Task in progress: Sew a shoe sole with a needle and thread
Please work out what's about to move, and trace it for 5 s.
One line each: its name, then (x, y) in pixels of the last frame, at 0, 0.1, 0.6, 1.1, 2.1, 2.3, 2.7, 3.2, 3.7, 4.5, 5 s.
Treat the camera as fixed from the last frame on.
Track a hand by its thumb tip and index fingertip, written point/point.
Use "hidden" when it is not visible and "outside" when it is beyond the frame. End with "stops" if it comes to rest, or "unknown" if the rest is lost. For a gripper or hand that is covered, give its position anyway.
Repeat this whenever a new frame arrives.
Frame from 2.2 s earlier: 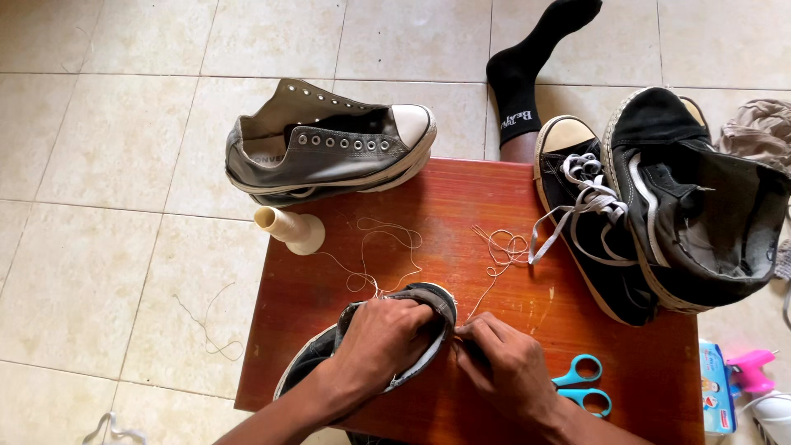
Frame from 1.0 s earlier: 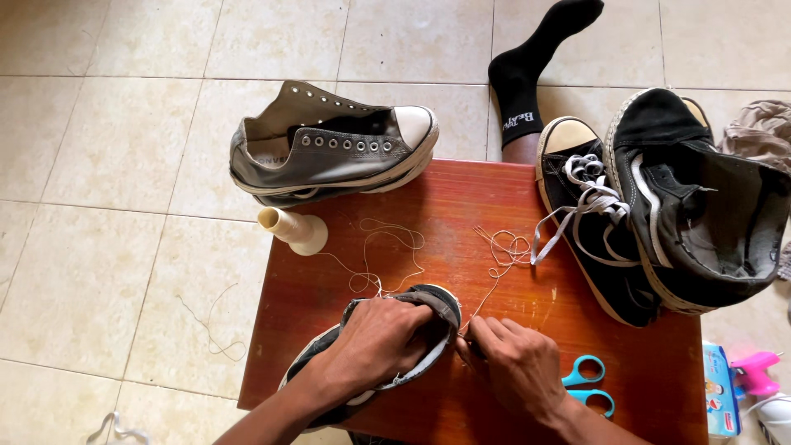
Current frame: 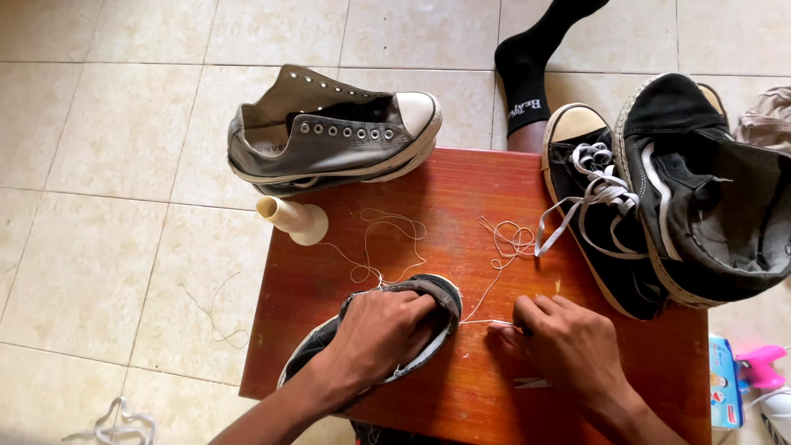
black sneaker with white side stripe: (373, 342) (373, 340) (371, 339) (369, 339) (375, 346) (374, 345) (373, 344) (367, 343) (360, 357) (360, 357) (374, 354)
black-handled sewing awl: (522, 328) (508, 340) (491, 339) (504, 338) (500, 332) (491, 329) (491, 331) (575, 323) (573, 297) (518, 303) (509, 317)
white sewing thread: (497, 269) (498, 269) (497, 271) (494, 271) (495, 270) (495, 270) (497, 274) (491, 298) (502, 298) (488, 247) (472, 261)
left hand: (434, 317)/(417, 320) (436, 313)/(417, 319) (427, 315)/(412, 321) (409, 311)/(401, 316) (412, 309)/(416, 311) (417, 307)/(421, 308) (413, 310)/(410, 313) (421, 300)/(412, 296) (492, 322)/(488, 319) (488, 297)/(495, 291) (443, 264)/(423, 268)
right hand: (493, 327)/(533, 329) (483, 342)/(520, 339) (464, 334)/(460, 321) (468, 341)/(486, 351) (488, 325)/(477, 325) (478, 328)/(464, 303) (475, 329)/(477, 324) (532, 319)/(554, 338) (524, 282)/(536, 294) (476, 305)/(471, 289) (478, 307)/(474, 302)

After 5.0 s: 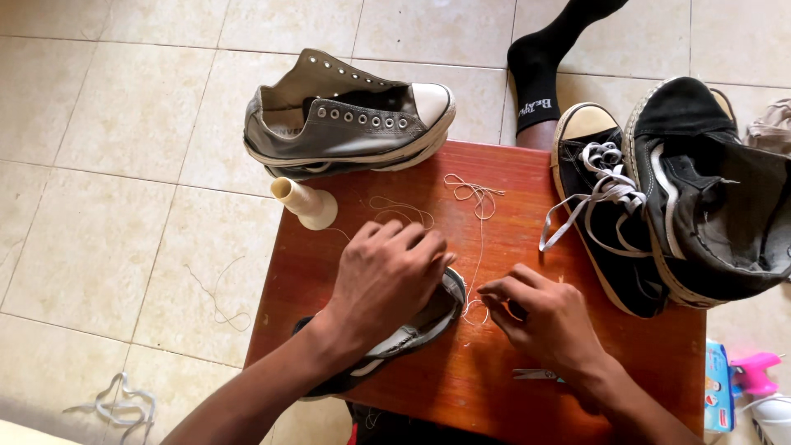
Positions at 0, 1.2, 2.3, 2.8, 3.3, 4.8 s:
black sneaker with white side stripe: (383, 336) (377, 325) (379, 325) (379, 322) stops
black-handled sewing awl: (514, 309) (501, 319) (502, 323) (501, 328) (499, 327) (512, 306)
left hand: (454, 252)/(433, 256) (426, 295)/(424, 306) (442, 297)/(429, 295) (432, 312)/(414, 315) (437, 303)/(412, 313) (435, 290)/(446, 278)
right hand: (484, 298)/(480, 293) (490, 322)/(498, 310) (490, 331)/(500, 321) (490, 335)/(491, 323) (488, 333)/(493, 324) (486, 307)/(485, 284)

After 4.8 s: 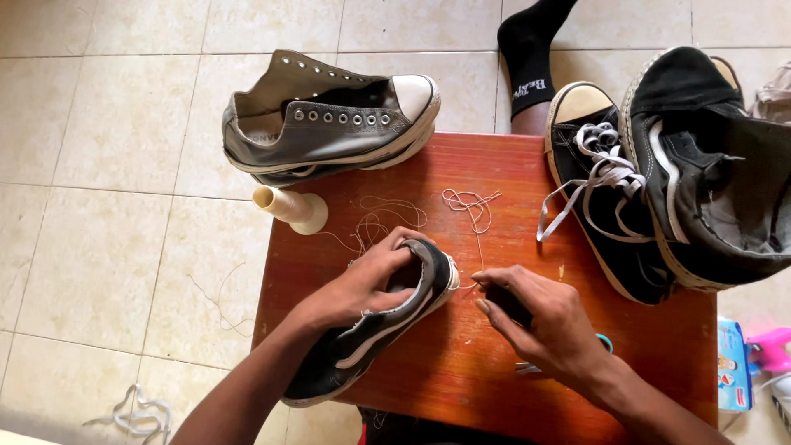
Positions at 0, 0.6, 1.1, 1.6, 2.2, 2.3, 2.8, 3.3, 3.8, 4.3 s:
black-handled sewing awl: (507, 303) (495, 306) (496, 312) (490, 309) (480, 303) (483, 305) (487, 314) stops
left hand: (426, 291)/(437, 278) (427, 292)/(436, 278) (426, 301)/(439, 281) (427, 303)/(432, 281) (429, 312)/(426, 290) (429, 310)/(425, 289) (410, 298)/(411, 292) (418, 352)/(405, 338) (436, 306)/(439, 302) (434, 297)/(424, 305)
right hand: (480, 305)/(478, 281) (469, 311)/(467, 291) (472, 309)/(467, 298) (476, 308)/(471, 305) (459, 304)/(469, 302) (464, 307)/(472, 302) (473, 315)/(470, 306) stops

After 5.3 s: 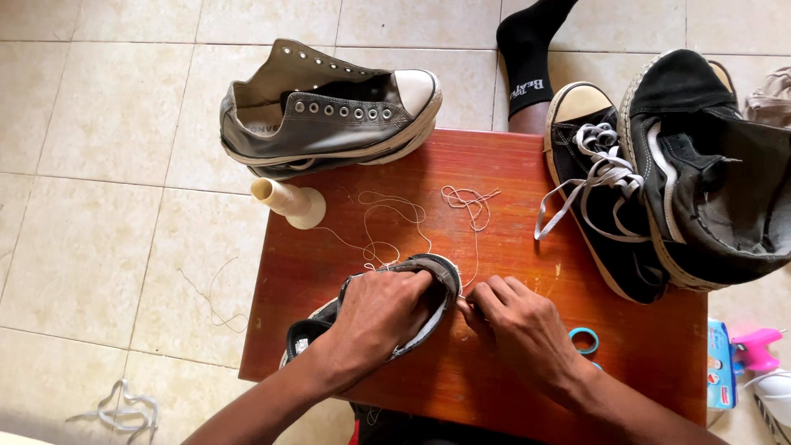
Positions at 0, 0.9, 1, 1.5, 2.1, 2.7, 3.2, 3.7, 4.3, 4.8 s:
black-handled sewing awl: (480, 311) (504, 311) (501, 320) (497, 307) (522, 307) (522, 290) (502, 299) (520, 295) (599, 286) (635, 296)
white sewing thread: (476, 247) (475, 248) (475, 248) (476, 248) (475, 251) (473, 250) (474, 251) (476, 254) (503, 283) (547, 285)
left hand: (429, 292)/(415, 296) (430, 291)/(418, 290) (426, 291)/(416, 290) (422, 293)/(415, 288) (416, 292)/(409, 288) (422, 297)/(410, 290) (421, 274)/(413, 275) (419, 280)/(415, 275) (434, 287)/(409, 292) (507, 297)/(507, 296)
right hand: (461, 302)/(480, 308) (472, 338)/(510, 318) (470, 351)/(502, 323) (469, 308)/(467, 299) (482, 323)/(491, 323) (488, 301)/(489, 298) (475, 294)/(471, 284) (488, 298)/(487, 297) (566, 279)/(568, 296) (600, 282)/(596, 290)

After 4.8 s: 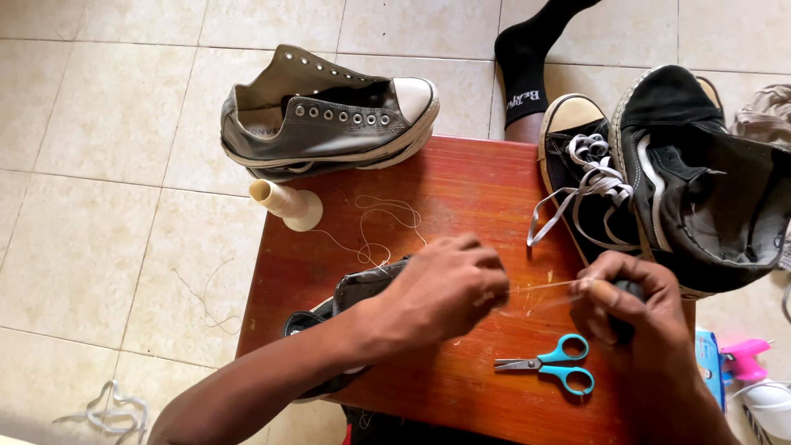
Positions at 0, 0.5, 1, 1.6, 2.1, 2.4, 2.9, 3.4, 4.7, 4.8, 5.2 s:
black-handled sewing awl: (627, 300) (635, 310) (590, 284) (495, 305) (501, 305) (501, 308) (502, 307) (504, 306) (503, 309) (504, 310) (500, 325)
white sewing thread: (541, 289) (552, 284) (516, 269) (506, 262) (508, 262) (469, 295) (464, 299) (465, 295) (468, 299) (469, 300) (502, 279)
left hand: (502, 301)/(502, 300) (494, 299)/(469, 297) (496, 294)/(504, 253) (423, 291)/(404, 296) (415, 291)/(410, 299) (425, 286)/(408, 297) (412, 288)/(400, 289) (423, 299)/(395, 315) (370, 252)/(356, 228) (366, 255)/(346, 233) (476, 294)/(418, 287)
right hand: (592, 287)/(589, 295) (639, 293)/(628, 293) (546, 272)/(545, 272) (477, 301)/(470, 290) (479, 303)/(496, 299) (479, 307)/(496, 304) (483, 303)/(499, 301) (483, 300)/(493, 299) (485, 308)/(497, 303) (486, 310)/(497, 303) (486, 334)/(494, 323)

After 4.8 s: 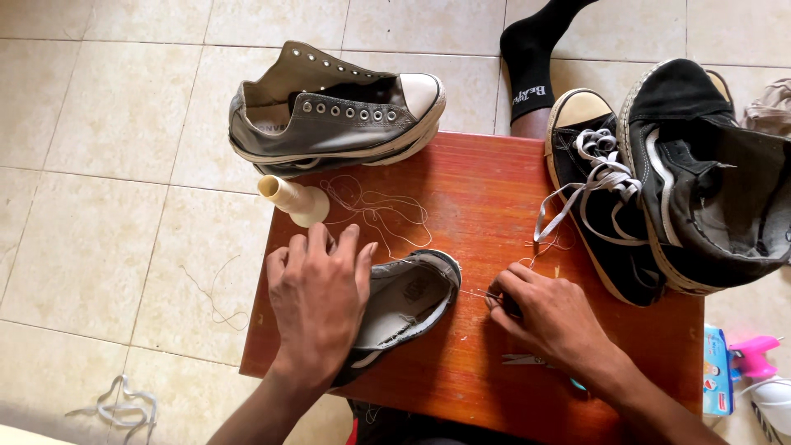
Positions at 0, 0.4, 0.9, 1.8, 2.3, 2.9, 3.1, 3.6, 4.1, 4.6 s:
black sneaker with white side stripe: (381, 319) (373, 319) (381, 311) (395, 305) (394, 306) (393, 306) (392, 307) (391, 308) stops
black-handled sewing awl: (509, 305) (504, 320) (511, 303) (509, 313) (510, 311) (508, 311) (508, 311) (499, 311) (488, 302) (496, 312)
white sewing thread: (475, 294) (507, 274) (517, 253) stops
left hand: (372, 250)/(351, 229) (481, 289)/(423, 282) (448, 294)/(427, 292) (446, 284)/(431, 285) (447, 285)/(427, 289) (448, 285)/(425, 290) (448, 286)/(427, 290) (462, 291)/(445, 288) (466, 289)/(457, 286) (435, 272)/(430, 275)
right hand: (491, 306)/(502, 298) (491, 329)/(499, 319) (495, 305)/(481, 289) (485, 316)/(485, 299) (484, 310)/(483, 297) (483, 309)/(480, 298) (484, 308)/(480, 297) (486, 308)/(493, 307) (463, 305)/(484, 302) (480, 311)/(489, 310)

